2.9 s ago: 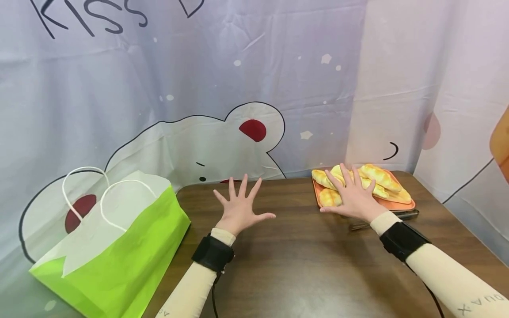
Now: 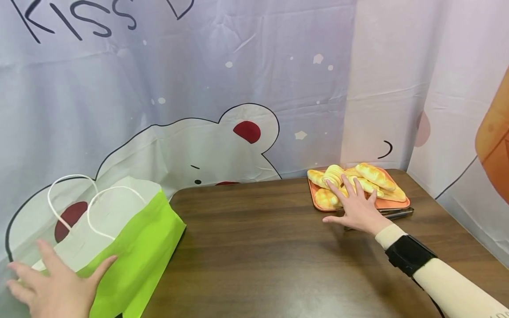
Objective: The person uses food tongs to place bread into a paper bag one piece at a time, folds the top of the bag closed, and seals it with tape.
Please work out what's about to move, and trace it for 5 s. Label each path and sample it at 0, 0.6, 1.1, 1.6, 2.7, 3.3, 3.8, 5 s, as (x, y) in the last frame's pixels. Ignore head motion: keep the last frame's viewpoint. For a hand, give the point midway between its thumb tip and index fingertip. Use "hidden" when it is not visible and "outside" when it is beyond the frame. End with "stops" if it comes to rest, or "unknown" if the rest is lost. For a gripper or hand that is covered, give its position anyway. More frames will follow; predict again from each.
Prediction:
green paper bag: (110, 251) (117, 245) (130, 238) (147, 228) (189, 210) (221, 207) (231, 210) (228, 211)
left hand: (76, 252) (105, 244) (120, 237) (133, 237) (173, 228) (191, 224) (197, 226) (172, 215)
right hand: (328, 201) (331, 201) (337, 202) (359, 203) (368, 207) (373, 210) stops

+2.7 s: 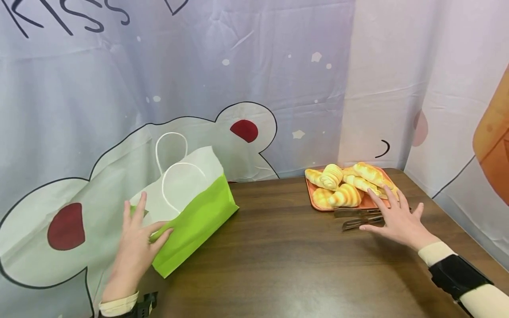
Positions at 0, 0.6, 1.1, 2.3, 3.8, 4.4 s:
green paper bag: (185, 211) (218, 208) (228, 211) (225, 212) stops
left hand: (168, 230) (187, 226) (193, 228) (168, 217) (183, 222) (183, 223)
right hand: (367, 207) (371, 210) (374, 210) (371, 211) (376, 217) (376, 220)

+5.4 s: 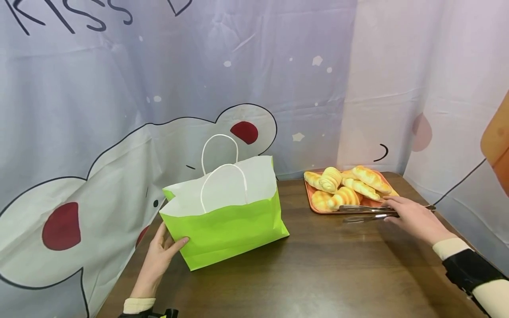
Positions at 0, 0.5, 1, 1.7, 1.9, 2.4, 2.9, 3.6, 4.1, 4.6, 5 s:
metal food tongs: (383, 213) (395, 203) (416, 197) (423, 200) (422, 200) (415, 201) (413, 201) (407, 185) (396, 172) (383, 163) (370, 159)
long ridged bread roll: (371, 179) (371, 179) (371, 179) (371, 179) (371, 179) (372, 180) (371, 178) (362, 161) (347, 148) (331, 137) (311, 133)
right hand: (387, 214) (400, 207) (426, 202) (436, 205) (433, 207) (424, 206) (424, 208) (417, 192) (401, 178) (389, 168) (372, 162)

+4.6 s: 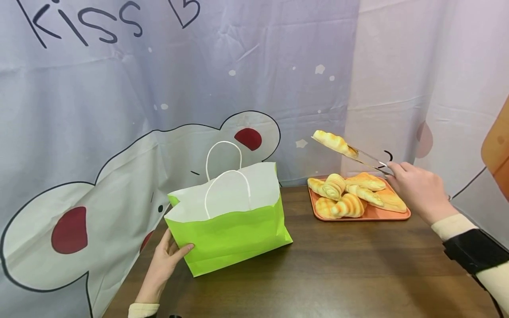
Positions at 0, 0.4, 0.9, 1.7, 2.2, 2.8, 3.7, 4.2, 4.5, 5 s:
metal food tongs: (386, 169) (373, 165) (336, 170) (307, 180) (317, 178) (344, 176) (384, 181) (398, 197) (405, 205) (410, 212)
long ridged bread roll: (334, 143) (314, 139) (272, 152) (251, 182) hidden hidden hidden hidden hidden hidden
right hand: (392, 174) (375, 168) (339, 173) (309, 182) (322, 180) (349, 179) (385, 188) (398, 198) (404, 204) (405, 212)

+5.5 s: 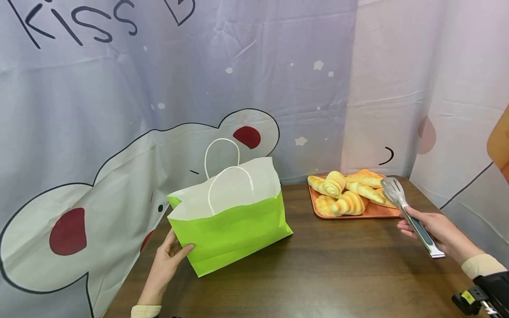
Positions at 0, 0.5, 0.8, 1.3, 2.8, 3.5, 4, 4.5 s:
metal food tongs: (411, 217) (411, 220) (413, 224) (419, 228) (401, 222) (397, 217) stops
right hand: (407, 214) (408, 217) (411, 220) (417, 223) (398, 218) (393, 215) stops

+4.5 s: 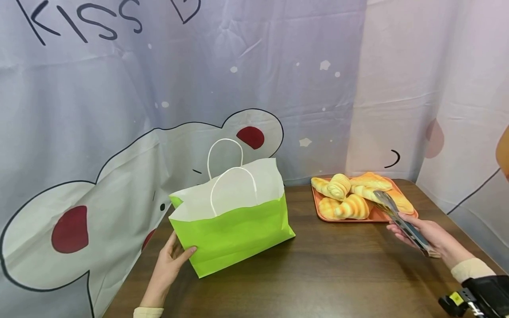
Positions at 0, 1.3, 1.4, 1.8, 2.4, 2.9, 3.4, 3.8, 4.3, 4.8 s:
metal food tongs: (403, 223) (411, 214) (410, 214) (403, 210) (385, 203) (359, 203) (338, 205) (332, 207) (329, 208) (326, 211)
long ridged bread roll: (369, 193) (365, 180) (363, 178) (350, 170) (322, 161) (292, 162) (274, 171) (268, 178) (268, 182) (266, 188)
right hand: (400, 219) (407, 210) (407, 210) (400, 204) (381, 199) (356, 200) (336, 205) (327, 207) (321, 211) (319, 206)

